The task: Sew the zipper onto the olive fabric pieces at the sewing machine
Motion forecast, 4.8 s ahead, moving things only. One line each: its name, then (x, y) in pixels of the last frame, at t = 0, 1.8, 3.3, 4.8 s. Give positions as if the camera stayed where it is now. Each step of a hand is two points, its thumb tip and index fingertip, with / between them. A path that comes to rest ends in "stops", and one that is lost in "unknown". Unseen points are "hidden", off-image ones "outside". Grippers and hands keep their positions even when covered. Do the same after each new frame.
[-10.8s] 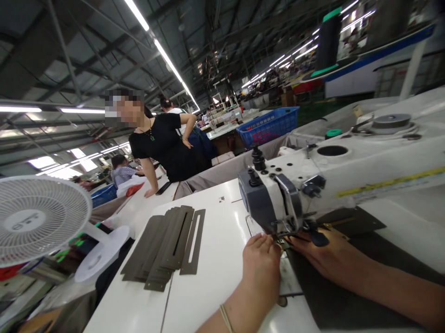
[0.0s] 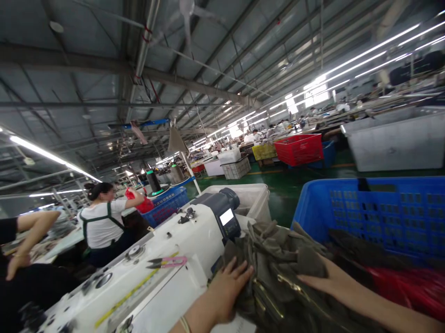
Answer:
bundle of olive zippered fabric pieces: (285, 282) (220, 292) stops
left hand: (233, 307)/(252, 262) outside outside outside
right hand: (295, 273)/(289, 252) outside outside outside

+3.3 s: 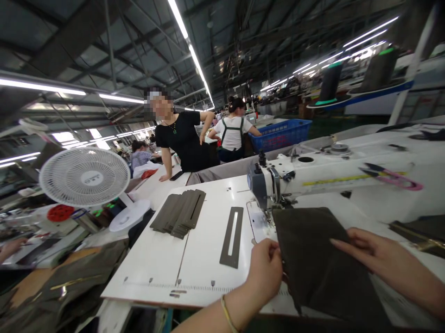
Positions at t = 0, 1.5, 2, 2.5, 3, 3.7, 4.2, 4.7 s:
olive fabric panel with gold zipper: (323, 264) (317, 269) (315, 266) (315, 269) (320, 272) (322, 256) (328, 259) (316, 256)
olive slotted strip: (232, 236) (235, 229) (254, 281) (255, 278) (290, 268) (284, 254) (282, 256) (290, 258)
left hand: (280, 251)/(287, 255) (270, 275)/(250, 227) (257, 331)/(247, 262) (243, 257)/(254, 242) (275, 256)/(283, 247) (271, 249)/(280, 244) (268, 243)/(280, 238) (277, 246)/(281, 239)
right hand: (337, 243)/(355, 253) (287, 257)/(275, 233) (285, 253)/(275, 235) (285, 256)/(274, 234) (297, 257)/(281, 233) (287, 244)/(273, 228) (283, 240)/(277, 225) (298, 253)/(282, 230)

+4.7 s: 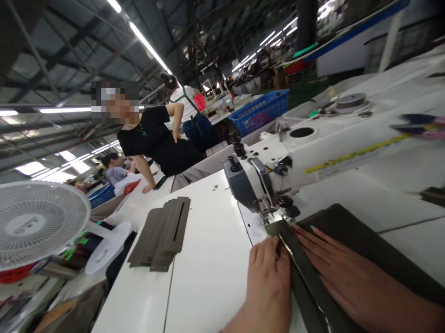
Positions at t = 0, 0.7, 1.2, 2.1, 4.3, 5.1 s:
olive fabric panel with gold zipper: (341, 273) (319, 239) (317, 238) (324, 248) (321, 226) (311, 219)
olive slotted strip: (305, 277) (289, 250) (290, 248) (294, 256) (286, 235) (272, 220)
left hand: (284, 263)/(287, 249) (277, 245)/(279, 231) (276, 244)/(279, 231) (276, 242)/(279, 229) (275, 237)/(277, 234) (278, 246)/(277, 229)
right hand: (314, 269)/(286, 243) (300, 251)/(272, 233) (302, 254)/(272, 234) (300, 247)/(276, 228) (313, 266)/(291, 269) (289, 229)/(278, 229)

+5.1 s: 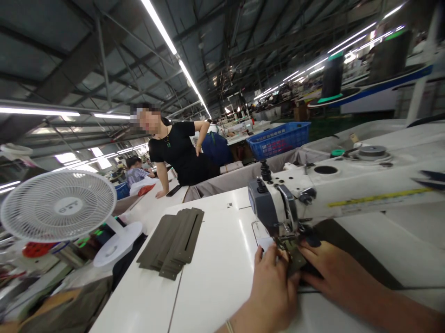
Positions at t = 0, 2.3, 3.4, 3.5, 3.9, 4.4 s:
olive fabric panel with gold zipper: (334, 254) (335, 252) (334, 247) (332, 245) (327, 243) (322, 241)
olive slotted strip: (291, 248) (303, 263) (296, 252) (295, 250) (292, 250) (292, 247)
left hand: (295, 277)/(295, 259) (297, 283)/(299, 267) (294, 262)/(296, 262) (292, 259)/(294, 259) (285, 266)/(292, 264) (283, 255)/(286, 259)
right hand: (309, 261)/(297, 258) (306, 250)/(302, 254) (308, 262)/(297, 270) (306, 259)/(299, 270) (313, 262)/(302, 267) (306, 251)/(301, 256)

